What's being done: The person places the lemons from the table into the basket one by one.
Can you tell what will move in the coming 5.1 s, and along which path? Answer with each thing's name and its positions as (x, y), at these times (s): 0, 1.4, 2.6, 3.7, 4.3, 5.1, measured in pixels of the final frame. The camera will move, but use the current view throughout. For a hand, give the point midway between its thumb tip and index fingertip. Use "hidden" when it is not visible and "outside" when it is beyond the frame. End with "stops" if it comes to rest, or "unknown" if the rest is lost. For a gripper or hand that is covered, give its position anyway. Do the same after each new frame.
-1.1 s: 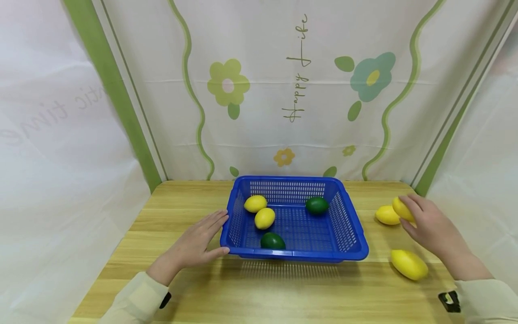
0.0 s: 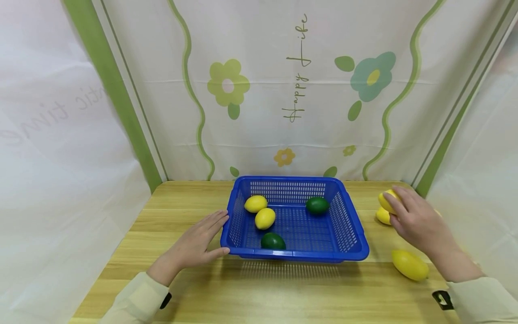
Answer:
yellow lemon: (392, 202) (366, 200) (325, 212) (321, 222) (321, 226) (319, 232)
right hand: (391, 205) (363, 204) (325, 215) (317, 224) stops

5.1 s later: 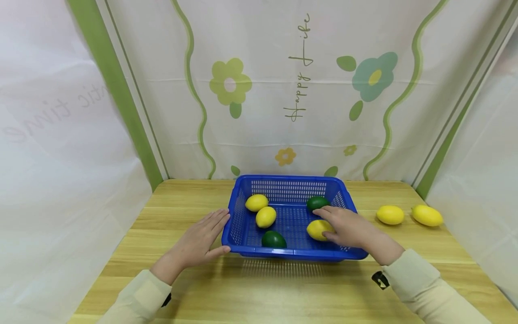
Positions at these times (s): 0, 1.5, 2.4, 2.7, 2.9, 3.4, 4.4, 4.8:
yellow lemon: (321, 230) (308, 226) stops
right hand: (319, 225) (350, 218) (396, 230) (400, 234) (402, 237) (400, 249) (400, 261) (402, 262)

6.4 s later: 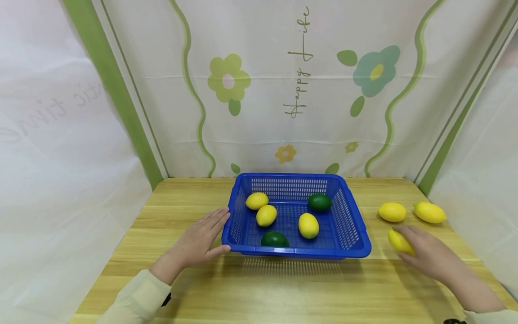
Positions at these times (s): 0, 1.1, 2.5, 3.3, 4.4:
yellow lemon: (403, 243) (396, 216) (383, 201) (363, 197) (333, 198)
right hand: (398, 244) (395, 218) (383, 203) (361, 200) (331, 200)

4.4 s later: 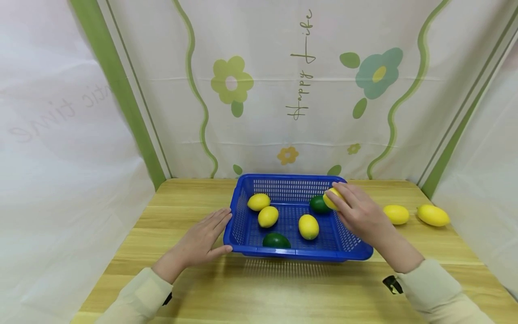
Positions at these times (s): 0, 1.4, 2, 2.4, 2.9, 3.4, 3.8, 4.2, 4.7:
yellow lemon: (335, 200) (299, 207) (297, 214) (296, 218) (295, 222) (295, 225) stops
right hand: (333, 202) (297, 209) (292, 216) (292, 220) (291, 224) (290, 226) stops

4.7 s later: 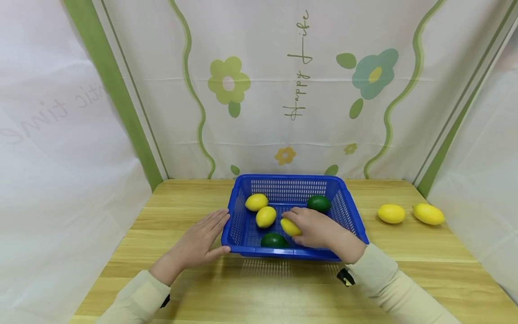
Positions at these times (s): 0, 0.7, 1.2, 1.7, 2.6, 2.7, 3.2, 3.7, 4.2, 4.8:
right hand: (288, 229) (291, 223) (300, 217) (319, 207) (381, 195) (384, 196) (395, 198) (395, 200) (392, 203) (390, 206)

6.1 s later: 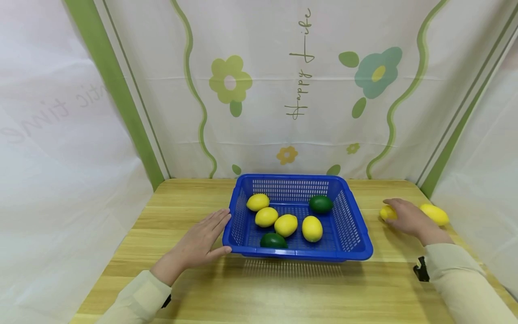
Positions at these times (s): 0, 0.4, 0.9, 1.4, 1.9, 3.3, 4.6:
yellow lemon: (393, 213) (392, 213) (392, 213) (392, 214) (392, 214) (396, 206) (399, 193)
right hand: (388, 213) (387, 214) (387, 215) (388, 215) (389, 215) (395, 206) (398, 194)

